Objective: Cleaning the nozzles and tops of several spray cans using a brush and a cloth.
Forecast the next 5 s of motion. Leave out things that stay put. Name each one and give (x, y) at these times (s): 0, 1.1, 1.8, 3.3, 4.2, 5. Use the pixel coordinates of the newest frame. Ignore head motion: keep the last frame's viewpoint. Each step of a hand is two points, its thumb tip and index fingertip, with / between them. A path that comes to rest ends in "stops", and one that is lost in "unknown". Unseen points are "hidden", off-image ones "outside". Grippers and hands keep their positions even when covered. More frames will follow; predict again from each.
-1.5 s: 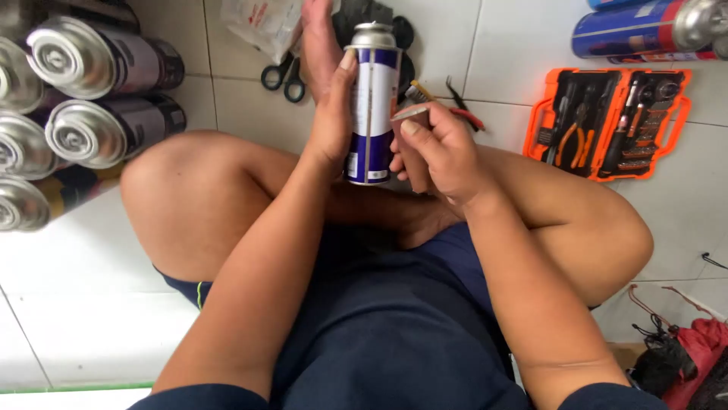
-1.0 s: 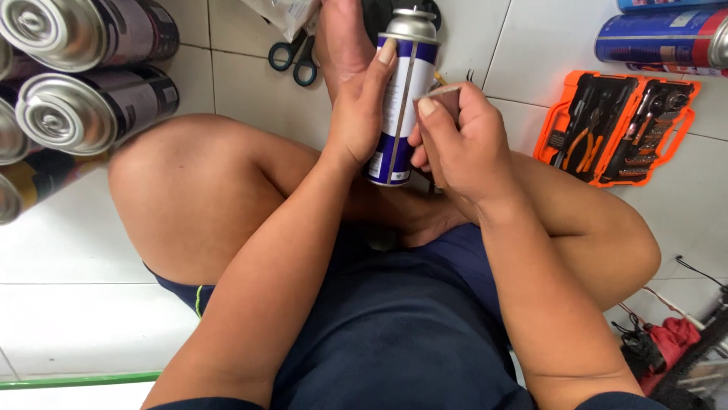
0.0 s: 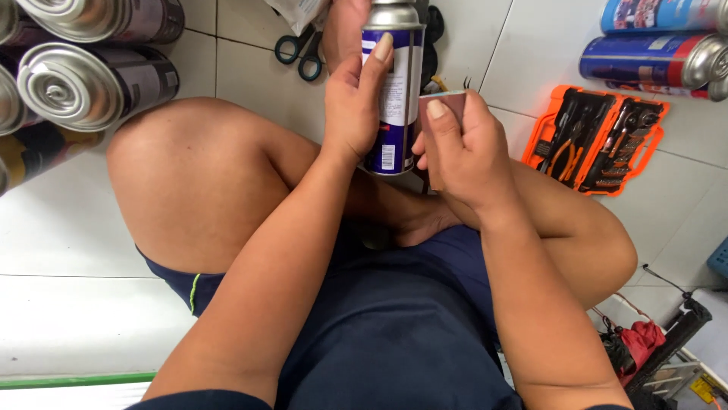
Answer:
folded brown sandpaper: (441, 120) (439, 88) (435, 92) (441, 91) (426, 81) (424, 85)
left hand: (384, 46)/(395, 66) (395, 45)/(396, 78) (398, 44)/(392, 81) stops
right hand: (435, 103)/(434, 122) (428, 75)/(440, 90) (425, 84)/(444, 93) (433, 104)/(427, 70) (422, 81)/(428, 73) (419, 83)/(426, 83)

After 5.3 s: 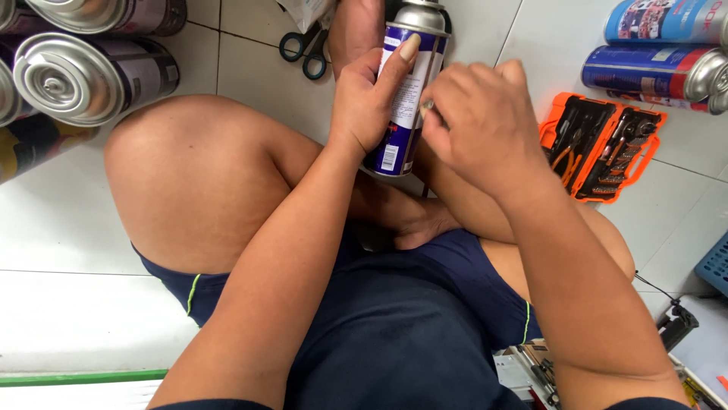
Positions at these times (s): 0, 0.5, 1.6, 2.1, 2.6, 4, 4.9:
folded brown sandpaper: (429, 108) (425, 123) (417, 153) (425, 129) (444, 68) (421, 137) (434, 109)
left hand: (412, 44)/(403, 85) (410, 44)/(398, 86) (410, 42)/(393, 88) (409, 40)/(386, 89) (409, 39)/(400, 86) stops
right hand: (430, 105)/(437, 105) (426, 121)/(431, 123) (417, 147)/(420, 150) (425, 131)/(427, 128) (442, 72)/(443, 67) (418, 137)/(422, 133) (436, 108)/(434, 106)

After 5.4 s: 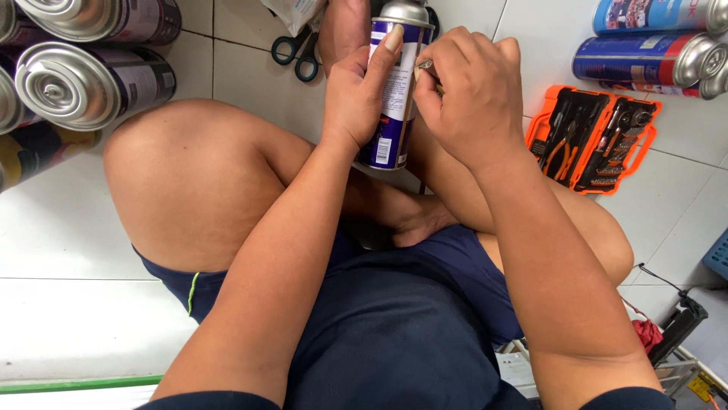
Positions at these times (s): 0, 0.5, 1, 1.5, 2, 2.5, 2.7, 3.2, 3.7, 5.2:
folded brown sandpaper: (428, 69) (429, 75) (411, 136) (405, 159) (422, 100) (433, 58) (422, 98) (405, 159) (410, 136) (404, 162)
right hand: (426, 71)/(427, 67) (425, 77)/(427, 72) (411, 131)/(414, 132) (406, 156)/(406, 156) (419, 102)/(420, 97) (427, 62)/(429, 55) (421, 100)/(421, 95) (405, 155)/(407, 159) (411, 133)/(412, 134) (405, 157)/(406, 161)

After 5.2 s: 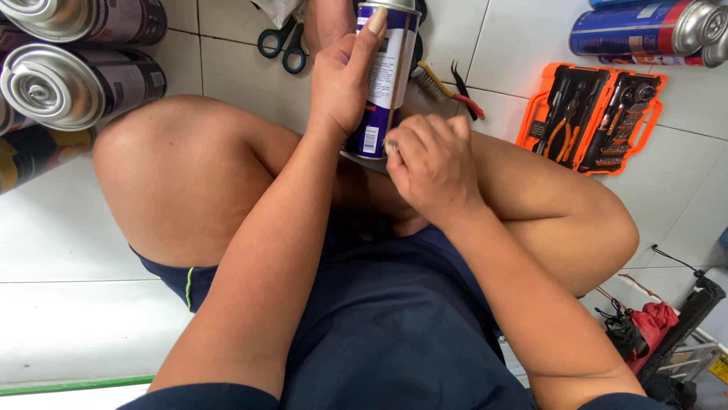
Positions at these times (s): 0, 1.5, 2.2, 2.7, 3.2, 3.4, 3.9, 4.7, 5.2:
folded brown sandpaper: (392, 148) (409, 34) (391, 140) (393, 135) (410, 31) (408, 49) (389, 152) (405, 60) (408, 53)
left hand: (379, 19)/(362, 73) (371, 12)/(367, 71) (376, 17)/(361, 71) (372, 12)/(350, 71) (371, 11)/(364, 71) (370, 16)/(366, 70) (375, 18)/(359, 74) (365, 12)/(359, 69) (370, 18)/(366, 69)
right hand: (394, 144)/(395, 147) (410, 40)/(409, 35) (393, 137)/(396, 139) (393, 133)/(394, 131) (410, 38)/(409, 30) (409, 54)/(409, 45) (391, 149)/(392, 153) (407, 64)/(404, 57) (409, 55)/(410, 49)

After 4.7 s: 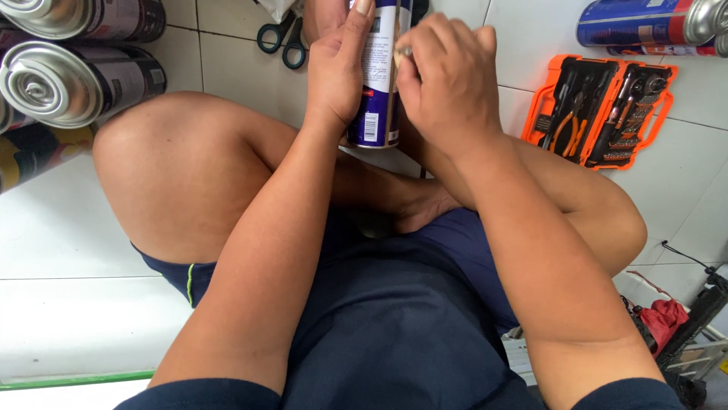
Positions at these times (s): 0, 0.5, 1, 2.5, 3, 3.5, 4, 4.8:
folded brown sandpaper: (406, 55) (409, 47) (391, 137) (394, 113) (401, 87) (430, 105) (423, 77) (426, 38)
right hand: (408, 59)/(405, 51) (410, 49)/(411, 43) (392, 135)/(395, 135) (399, 113)/(398, 112) (406, 89)/(406, 89) (425, 95)/(422, 84) (414, 69)/(422, 68) (420, 30)/(428, 32)

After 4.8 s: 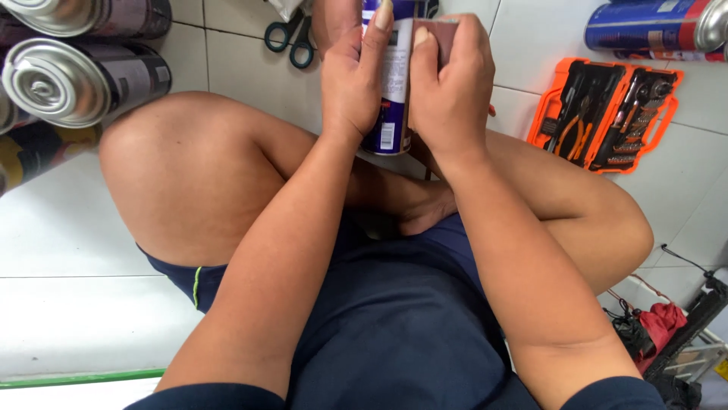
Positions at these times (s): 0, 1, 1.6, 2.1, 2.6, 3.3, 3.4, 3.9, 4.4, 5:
folded brown sandpaper: (436, 43) (433, 65) (435, 91) (425, 111) (416, 145) (423, 133) (420, 147) (423, 133) (430, 93) (430, 86)
right hand: (429, 35)/(438, 37) (427, 58)/(433, 55) (424, 83)/(430, 86) (416, 109)/(423, 104) (409, 144)/(416, 141) (416, 134)/(423, 129) (413, 147)/(419, 143) (417, 131)/(425, 126) (423, 88)/(434, 86) (424, 79)/(437, 76)

